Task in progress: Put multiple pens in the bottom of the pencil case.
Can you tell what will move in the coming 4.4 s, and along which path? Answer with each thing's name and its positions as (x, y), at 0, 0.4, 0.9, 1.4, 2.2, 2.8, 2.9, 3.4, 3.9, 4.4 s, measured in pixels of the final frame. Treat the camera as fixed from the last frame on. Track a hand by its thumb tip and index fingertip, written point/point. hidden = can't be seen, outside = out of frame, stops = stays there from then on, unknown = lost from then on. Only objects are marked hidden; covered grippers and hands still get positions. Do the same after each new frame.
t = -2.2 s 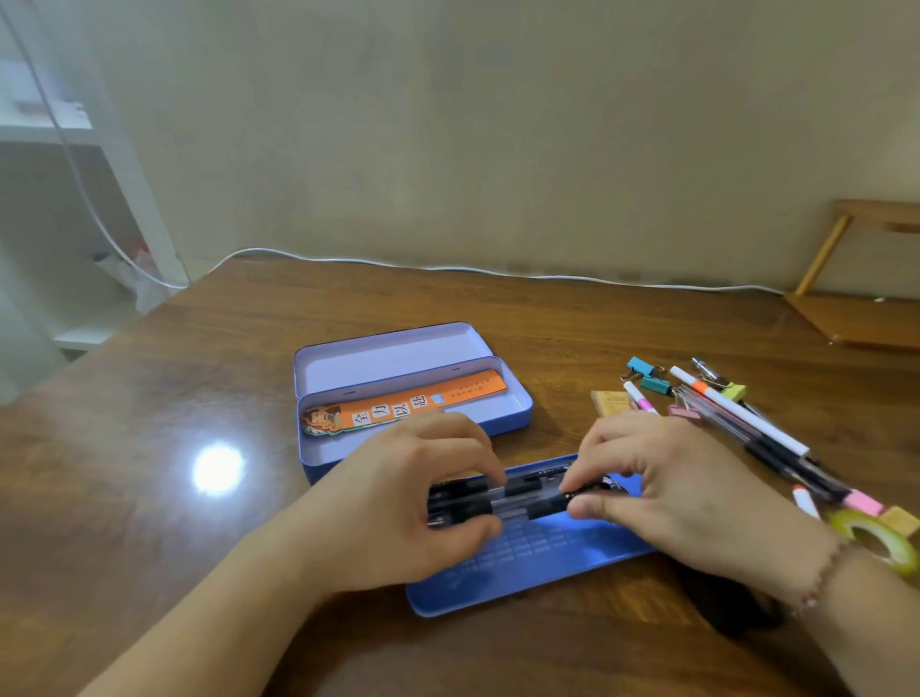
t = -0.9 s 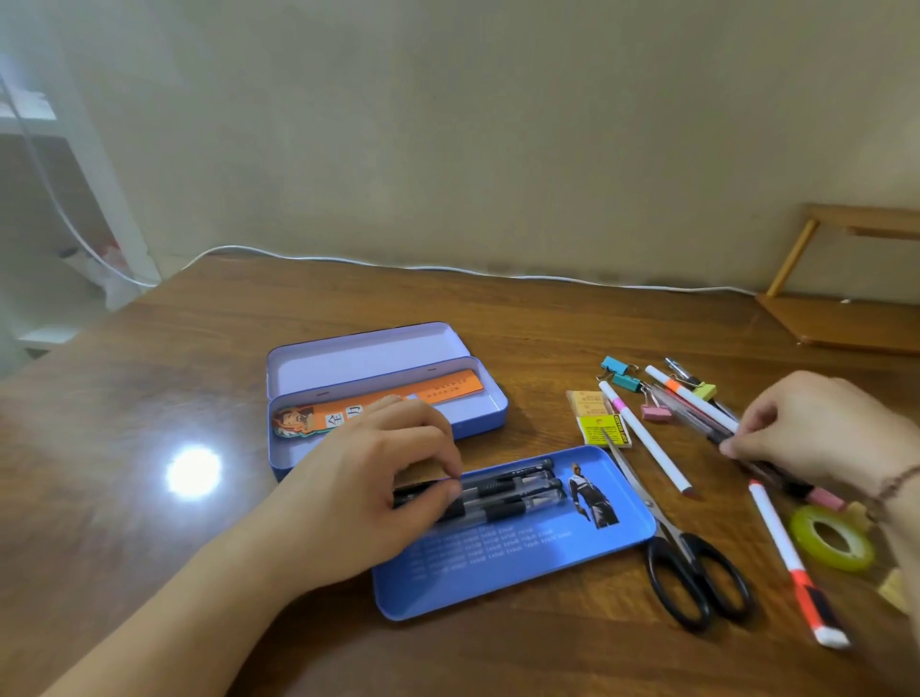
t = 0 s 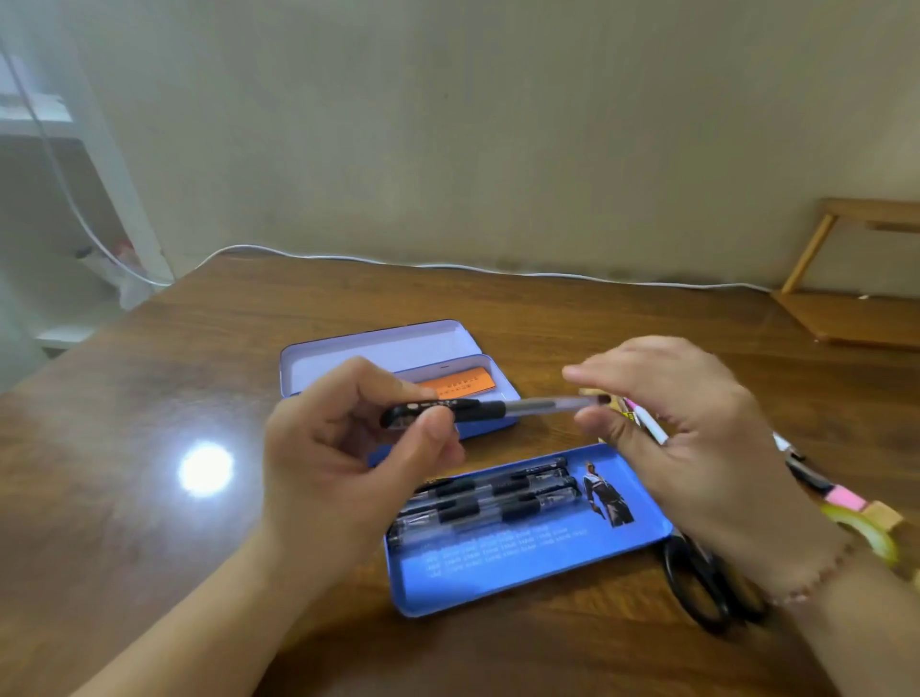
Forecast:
black gel pen: (496, 410) (491, 511) (493, 536) (496, 525) (486, 525) stops
black gel pen: (757, 442) (757, 442) (757, 442) (757, 442) (743, 428) (677, 321) (574, 388) (504, 427) (499, 536) (499, 535)
left hand: (447, 414)/(420, 421) (429, 409)/(438, 425) (472, 568)/(473, 533) (463, 548)/(459, 532) (481, 522)/(479, 505) (475, 436)/(469, 371) (484, 444)/(480, 368) (457, 428)/(462, 411) (473, 507)/(478, 474) (472, 563)/(497, 495)
right hand: (580, 411)/(568, 372) (575, 484)/(567, 476) (551, 532)/(561, 518) (540, 518)/(551, 512) (768, 463)/(790, 469) (757, 331)/(777, 325) (660, 386)/(666, 375) (576, 418)/(573, 411) (558, 532)/(552, 515) (544, 525)/(539, 491)

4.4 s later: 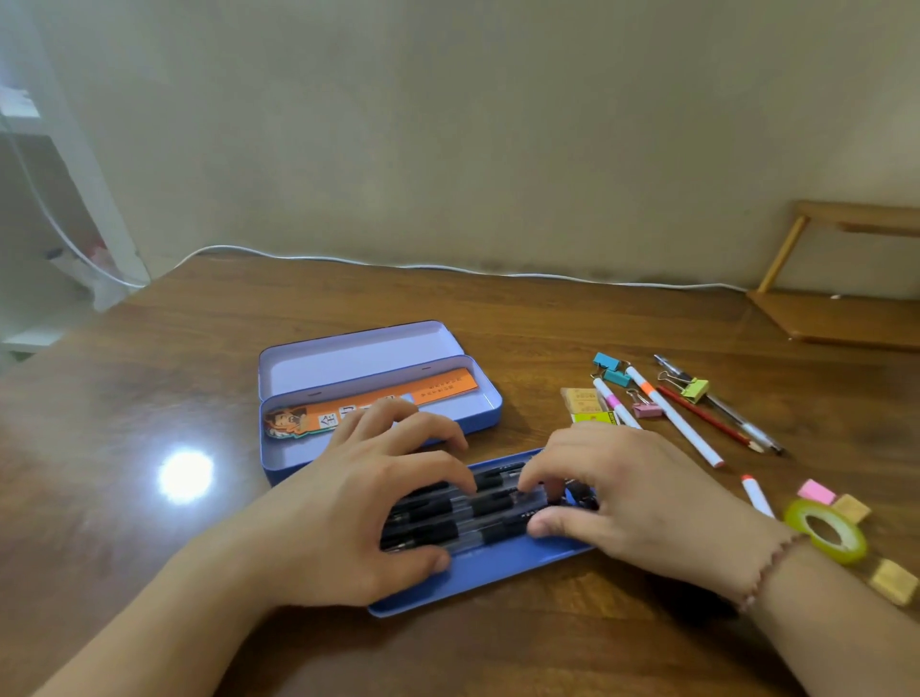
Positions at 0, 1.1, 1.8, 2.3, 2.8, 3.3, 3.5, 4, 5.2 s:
black gel pen: (719, 404) (740, 344) (470, 546) (478, 551) stops
left hand: (451, 565)/(476, 496) (393, 404)/(407, 383) (413, 538)/(416, 520) (430, 577)/(419, 554) (424, 571)/(419, 542) (457, 612)/(478, 474) (454, 629)/(484, 469) (449, 621)/(481, 477) (457, 616)/(490, 453)
right hand: (523, 525)/(518, 491) (765, 376)/(764, 383) (539, 531)/(536, 531) (532, 544)/(542, 534) (529, 534)/(533, 528) (640, 405)/(634, 389) (650, 427)/(633, 392) (678, 450)/(698, 449) (716, 429)/(717, 432)

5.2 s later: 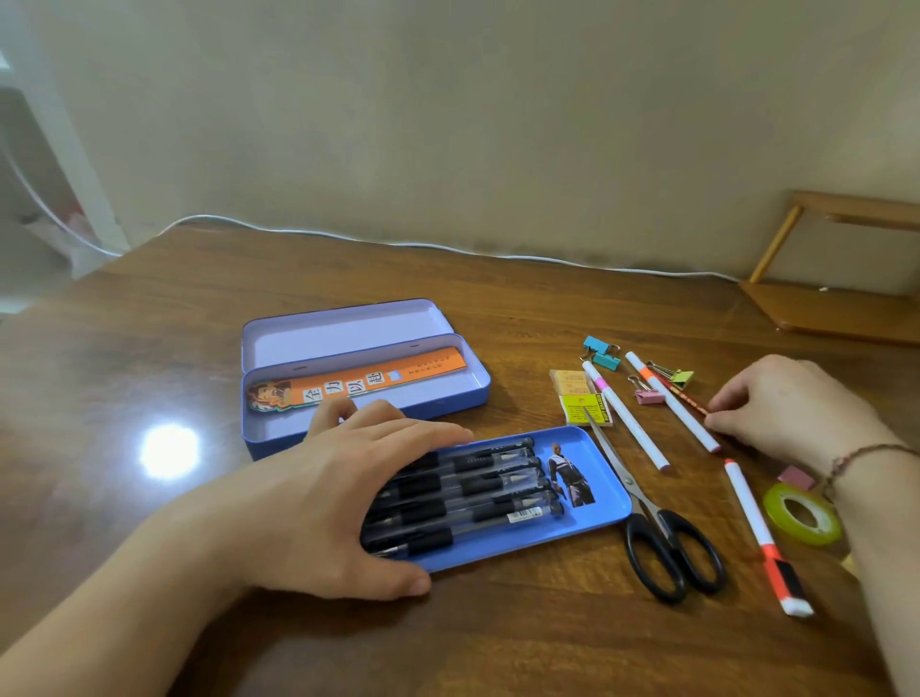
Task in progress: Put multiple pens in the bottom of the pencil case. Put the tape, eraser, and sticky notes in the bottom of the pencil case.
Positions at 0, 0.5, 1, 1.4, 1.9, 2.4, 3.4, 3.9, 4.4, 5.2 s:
red pencil: (686, 400) (469, 512) (462, 551) (402, 571) stops
yellow-green tape roll: (802, 514) (802, 514) (802, 514) (802, 514) (814, 501) (774, 473) (584, 465) (640, 475) stops
tan eraser: (851, 565) (851, 565) (851, 565) (851, 565) (851, 565) (851, 565) (851, 565) (851, 565) (854, 566) (625, 514)
left hand: (438, 589)/(477, 429) (400, 481)/(446, 404) (442, 551)/(459, 425) (448, 601)/(477, 441) (428, 601)/(470, 445) (576, 548)/(580, 435) (583, 583)/(574, 413) (591, 584)/(596, 425) (626, 592)/(624, 437) (606, 542)/(606, 426)
right hand: (702, 414)/(703, 417) (523, 507)/(509, 500) (502, 551)/(487, 537) (787, 479)/(780, 432) (780, 523)/(735, 458) (775, 504)/(722, 417) (577, 485)/(575, 459) (706, 451)/(690, 427) (863, 587)/(829, 550) (618, 480)/(636, 488)

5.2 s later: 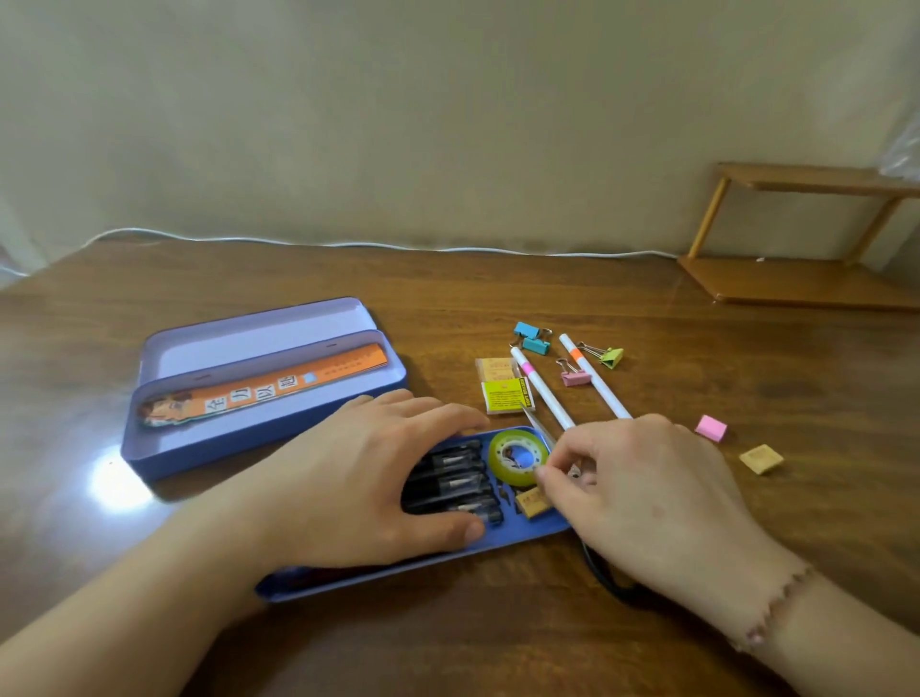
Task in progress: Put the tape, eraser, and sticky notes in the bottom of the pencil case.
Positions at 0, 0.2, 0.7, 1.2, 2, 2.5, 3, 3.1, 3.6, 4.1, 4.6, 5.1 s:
tan eraser: (760, 458) (760, 458) (760, 458) (737, 437) (552, 498) stops
small pink eraser: (710, 428) (710, 428) (710, 428) (710, 428) (710, 428) (710, 428) (657, 435) (650, 436) (646, 442) (531, 514) (536, 520) (544, 515)
left hand: (496, 531)/(506, 410) (499, 530)/(508, 411) (499, 537)/(511, 408) (518, 597)/(552, 493) (549, 611)/(557, 504) (540, 599)/(558, 490) (518, 573)/(522, 431) (516, 569)/(523, 429) (506, 579)/(524, 423) (503, 568)/(515, 423) (504, 567)/(516, 418) (364, 382)/(354, 348)
right hand: (523, 464)/(548, 471) (531, 490)/(563, 479) (526, 495)/(547, 475) (717, 459)/(718, 427) (551, 509)/(531, 475) (673, 401)/(659, 374) (652, 424)/(626, 422) (637, 423)/(610, 412) (636, 450)/(610, 427) (535, 528)/(530, 509) (526, 547)/(508, 516) (550, 452)/(574, 460)

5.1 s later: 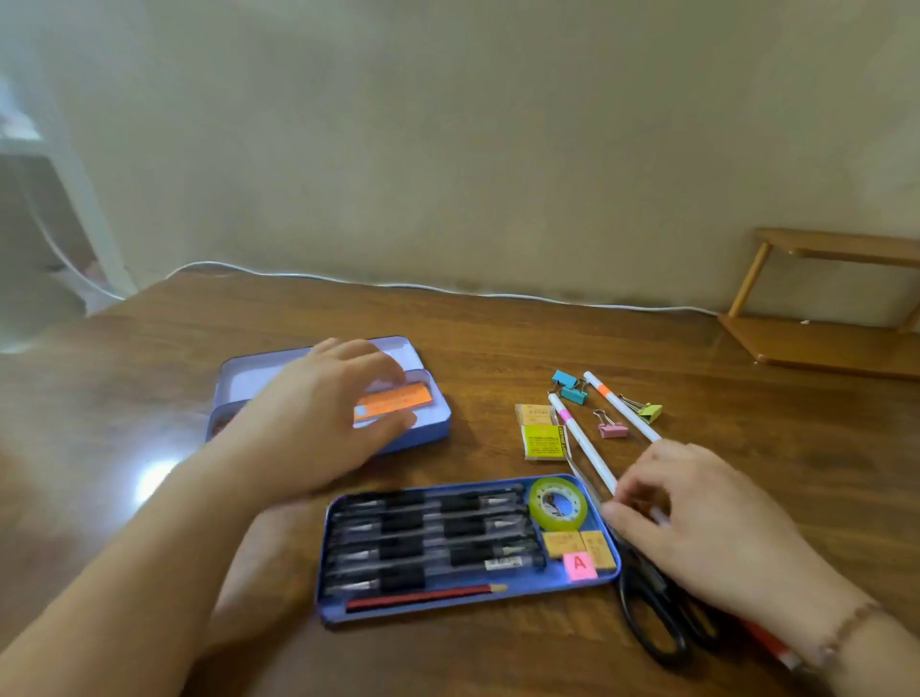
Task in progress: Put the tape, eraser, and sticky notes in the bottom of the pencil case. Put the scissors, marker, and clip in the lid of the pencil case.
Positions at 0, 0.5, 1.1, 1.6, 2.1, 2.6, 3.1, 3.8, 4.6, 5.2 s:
black-handled scissors: (650, 588) (654, 570) (672, 474) (393, 313) (337, 404) (308, 444) (341, 445) stops
white marker with red cap: (766, 641) (766, 641) (766, 641) (766, 641) (766, 641) (766, 641) (766, 641) (766, 641) (487, 321) (363, 338)
left hand: (416, 421)/(408, 389) (387, 440)/(380, 452) (426, 384)/(412, 396) (391, 330)/(364, 356) (229, 278)/(241, 320) (280, 410)/(285, 414) (326, 490)/(329, 421) (349, 485)/(353, 436) (331, 332)/(353, 334) (325, 334)/(325, 333)
right hand: (587, 503)/(611, 514) (603, 546)/(631, 549) (642, 456)/(651, 470) (436, 294)/(433, 315) (364, 380)/(345, 382) (332, 424)/(315, 425) (526, 355)/(510, 353) (637, 442)/(657, 439) (562, 312)/(546, 317) (436, 336)/(429, 359)

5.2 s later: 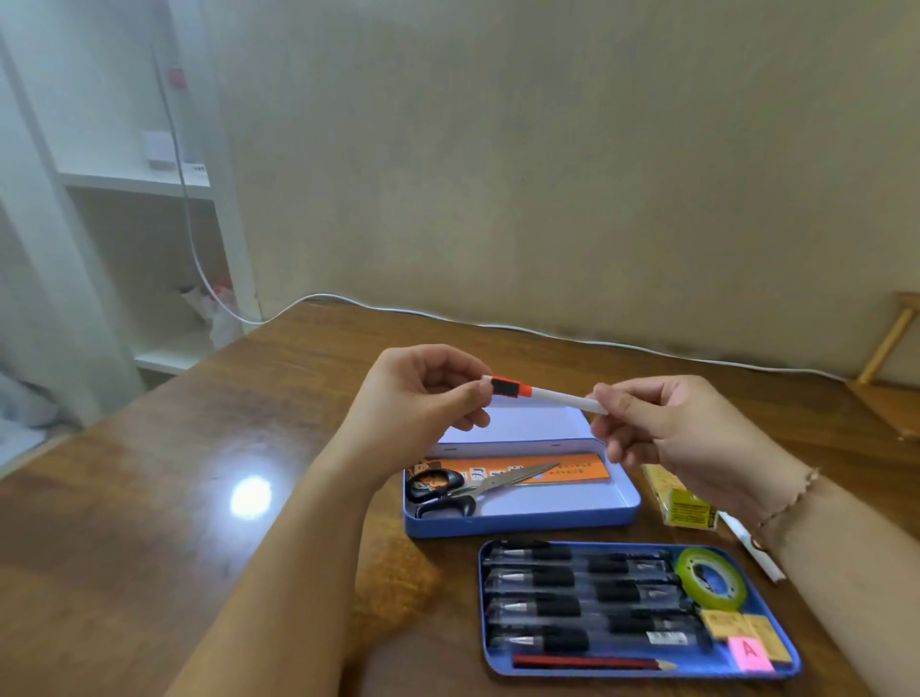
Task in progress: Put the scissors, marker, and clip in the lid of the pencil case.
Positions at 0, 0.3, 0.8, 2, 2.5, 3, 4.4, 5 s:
white marker with red cap: (546, 395) (515, 431) (478, 456) (468, 460) (508, 455) stops
white marker with orange band: (769, 484) (769, 484) (769, 484) (769, 484) (773, 488) (641, 397) (530, 459) (530, 459)
white marker with pink band: (749, 545) (749, 545) (749, 545) (749, 545) (749, 545) (749, 545) (765, 450) (533, 462)
left hand: (489, 383)/(491, 382) (438, 408)/(455, 410) (450, 444)/(462, 443) (429, 450)/(444, 435) (459, 449)/(465, 443) (483, 494)/(486, 488) (491, 461)/(473, 459) (479, 452)/(488, 457)
right hand: (595, 393)/(581, 413) (545, 427)/(543, 427) (502, 447)/(515, 443) (492, 446)/(495, 446) (786, 508)/(810, 503) (672, 417)/(672, 421) (743, 462)/(771, 475) (545, 452)/(537, 439)

